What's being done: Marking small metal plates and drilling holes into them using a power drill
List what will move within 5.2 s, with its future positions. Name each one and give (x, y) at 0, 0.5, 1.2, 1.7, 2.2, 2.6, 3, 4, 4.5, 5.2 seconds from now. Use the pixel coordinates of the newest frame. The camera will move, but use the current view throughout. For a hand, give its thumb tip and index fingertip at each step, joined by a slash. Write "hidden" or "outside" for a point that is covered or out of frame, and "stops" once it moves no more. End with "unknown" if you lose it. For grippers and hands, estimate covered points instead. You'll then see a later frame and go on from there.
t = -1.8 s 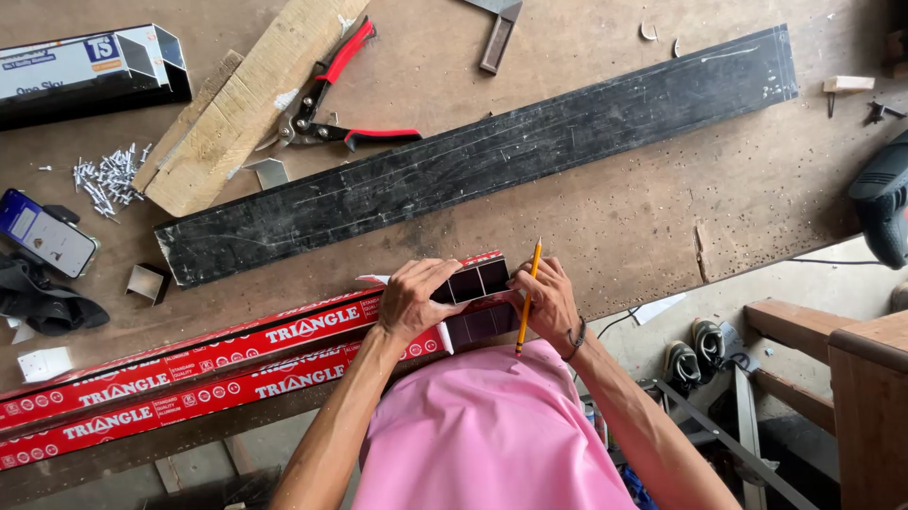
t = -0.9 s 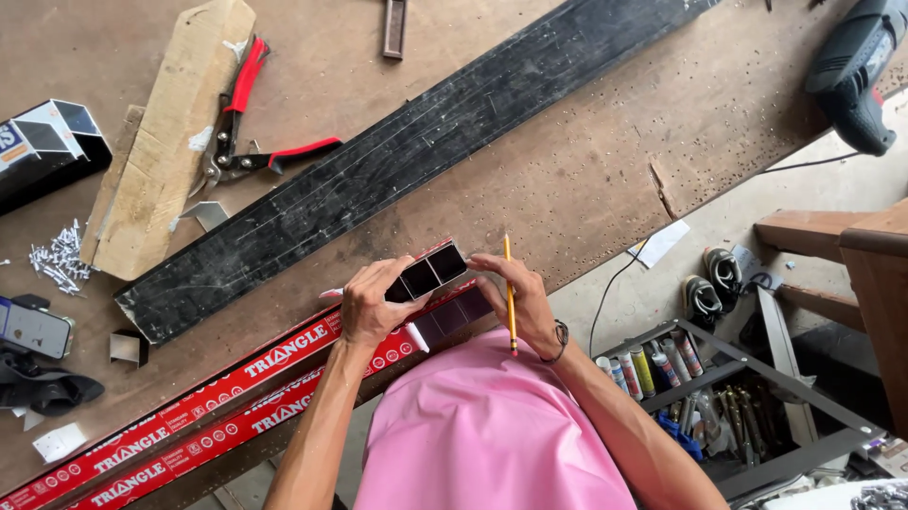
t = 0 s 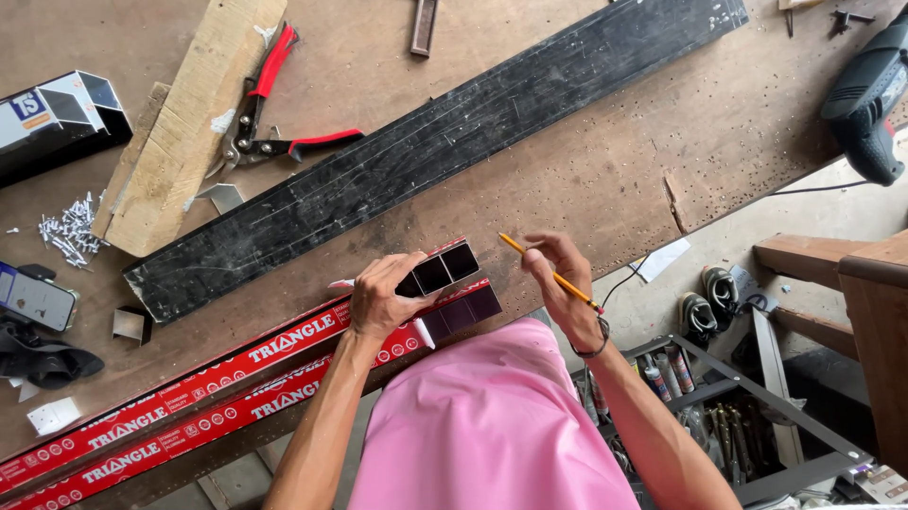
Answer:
yellow pencil: (552, 275) (466, 284) (444, 286) (438, 284) (478, 277) (567, 289) (540, 313) (545, 323) (547, 321) (562, 322)
short aluminium profile offcut: (438, 271) (434, 274) (434, 273) (428, 277) (432, 274) (459, 314) (467, 315) stops
left hand: (439, 286)/(424, 255) (441, 288)/(422, 256) (441, 288)/(423, 257) (439, 290)/(424, 257) (438, 289)/(422, 258) (455, 336)/(437, 302) (468, 332)/(451, 303) stops
right hand: (529, 250)/(524, 237) (450, 287)/(441, 282) (424, 296)/(429, 295) (416, 290)/(418, 285) (460, 278)/(441, 271) (544, 299)/(533, 274) (508, 327)/(509, 295) (523, 330)/(517, 307) (523, 330)/(517, 305) (566, 326)/(533, 295)

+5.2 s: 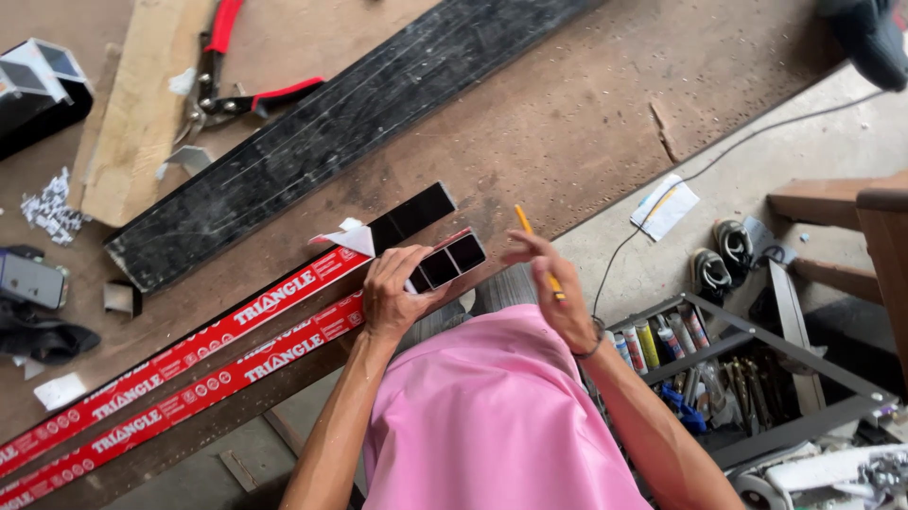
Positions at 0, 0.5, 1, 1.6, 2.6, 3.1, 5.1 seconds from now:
yellow pencil: (539, 255) (469, 272) (460, 273) (569, 171) (511, 101) (516, 104) (536, 91)
short aluminium profile offcut: (447, 264) (444, 261) (446, 260) (447, 262) (484, 132) (451, 139) (451, 139)
long tube in red film: (248, 375) (248, 375) (248, 375) (248, 375) (248, 375) (150, 410) (239, 357)
long tube in red film: (234, 327) (234, 327) (234, 327) (234, 327) (234, 327) (118, 391) (303, 285)
left hand: (450, 277)/(430, 250) (448, 279)/(428, 250) (449, 278)/(428, 252) (452, 284)/(427, 255) (432, 251)/(362, 166) (401, 291)/(351, 233) (132, 321)/(87, 297)
right hand: (542, 256)/(510, 231) (447, 285)/(439, 277) (434, 288)/(439, 290) (560, 150)/(536, 197) (491, 143)/(495, 85) (485, 148)/(481, 95) (532, 159)/(538, 147)

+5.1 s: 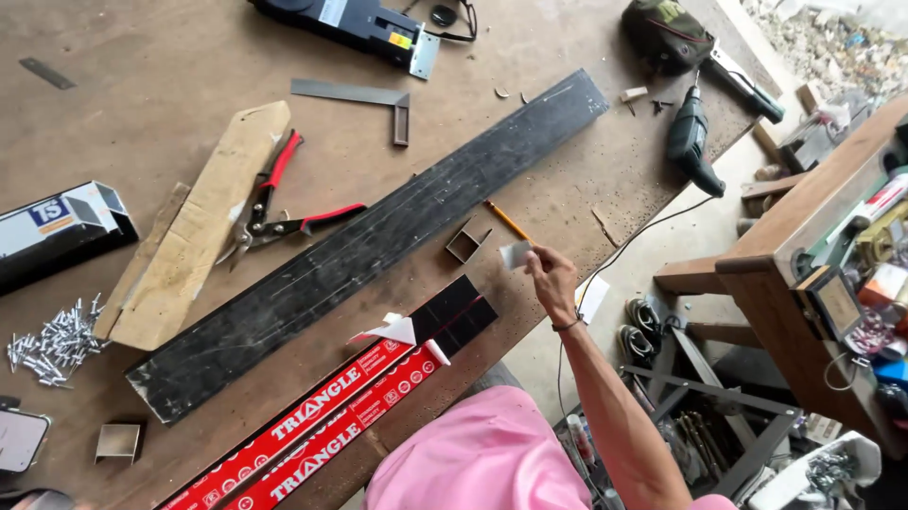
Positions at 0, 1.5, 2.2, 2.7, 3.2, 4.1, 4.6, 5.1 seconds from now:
blue-green power drill: (690, 139) (699, 146) (729, 115) (750, 118) (711, 229) (673, 289) (669, 271) (660, 275)
small silver angle bracket: (515, 255) hidden hidden (529, 294) (535, 289) (546, 291) stops
small silver angle bracket: hidden (551, 217) (513, 250) stops
left hand: (135, 471)/(83, 450) (540, 212)/(546, 229) (503, 264)/(488, 243) (526, 302)/(515, 280) (541, 302)/(535, 298) (553, 303)/(547, 303) stops
right hand: (530, 254)/(531, 246) (657, 162)/(679, 135) (660, 161)/(699, 116) (693, 161)/(729, 120) (696, 274)/(680, 228) (669, 332)/(654, 288) (668, 329)/(642, 289) (666, 329)/(640, 287)

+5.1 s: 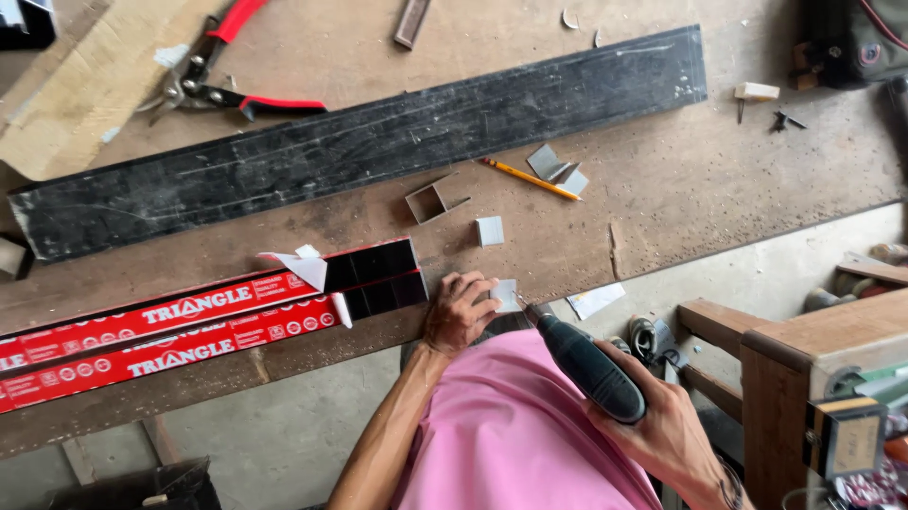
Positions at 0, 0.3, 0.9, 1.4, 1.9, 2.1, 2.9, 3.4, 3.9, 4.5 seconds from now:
blue-green power drill: (590, 368) (590, 362) (585, 362) (582, 363) (583, 357) (584, 357) (581, 353) (563, 338) (558, 332) (566, 320)
right hand: (593, 409)/(598, 344) (592, 411)/(599, 341) (587, 408)/(591, 337) (582, 406)/(588, 337) (582, 402)/(590, 332) (580, 401)/(589, 331) (579, 396)/(587, 326) (571, 373)/(563, 302) (570, 370)/(549, 293) (581, 355)/(554, 283)

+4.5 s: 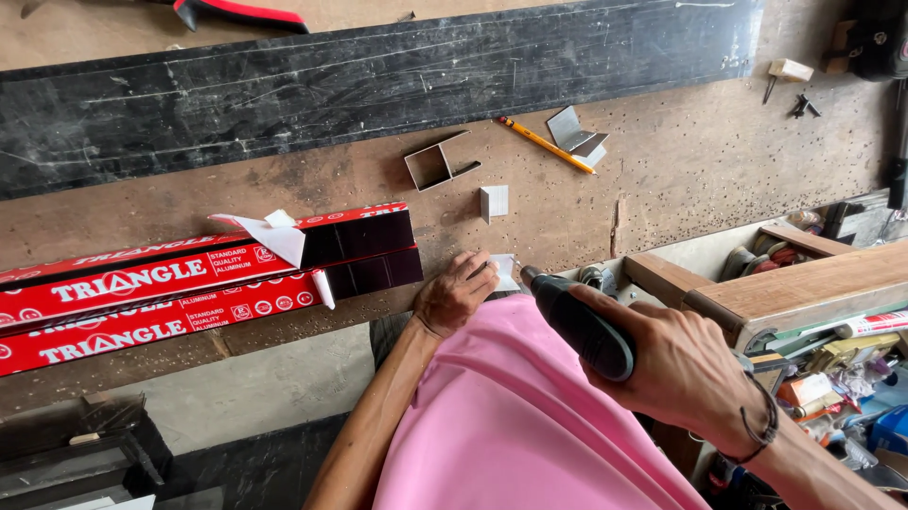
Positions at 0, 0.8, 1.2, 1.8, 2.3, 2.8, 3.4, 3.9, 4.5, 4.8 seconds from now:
blue-green power drill: (582, 327) (582, 339) (662, 346) (701, 253) (715, 239) (738, 232) (716, 233) (723, 241) (669, 242) (673, 246)
black chuck key: (804, 106) (804, 106) (804, 106) (804, 106) (798, 100) (740, 168) (751, 169) (772, 171) (706, 156) (715, 157)
small silver angle bracket: (504, 272) (503, 271) (503, 270) (509, 240) stops
left hand: (489, 278)/(497, 275) (491, 275)/(496, 275) (489, 279)/(497, 279) (745, 225)/(729, 200) (759, 198)/(737, 170) (774, 159)/(763, 174) (772, 170)/(748, 156) (778, 158)/(765, 159) (717, 151)/(701, 153) (715, 156)/(714, 156)
right hand: (595, 366)/(571, 285) (596, 371)/(562, 305) (655, 390)/(664, 312) (663, 326)/(709, 273) (794, 103)/(805, 97) (750, 174)/(756, 170) (765, 177)/(771, 176) (790, 178)/(794, 185) (728, 165)/(722, 155) (741, 167)/(728, 165)

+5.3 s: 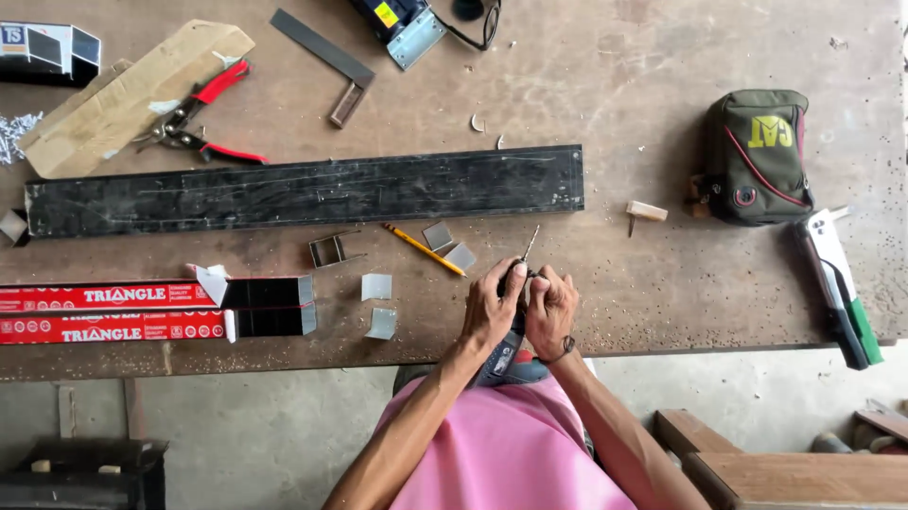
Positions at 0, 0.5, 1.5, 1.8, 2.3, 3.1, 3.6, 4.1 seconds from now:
blue-green power drill: (504, 337) (518, 320) (583, 382) (549, 429) (488, 425) (491, 432) (534, 459) (557, 404)
black chuck key: (533, 275) (530, 264) (557, 253) stops
small silver angle bracket: (382, 323) (382, 323) (382, 323) (381, 347) (379, 349) (374, 345) (356, 392) (344, 382)
left hand: (519, 271)/(521, 262) (517, 256)/(522, 258) (426, 331)/(421, 293) (371, 359)/(375, 360) (376, 360)/(369, 357) (368, 355)/(368, 355) (349, 395)/(348, 387) (340, 383)/(344, 382)
right hand: (538, 280)/(538, 305) (540, 257)/(537, 288) (520, 448)/(560, 373) (449, 479)/(486, 418) (381, 457)/(406, 405) (386, 454)/(410, 398) (420, 476)/(451, 413) (466, 457)/(476, 391)

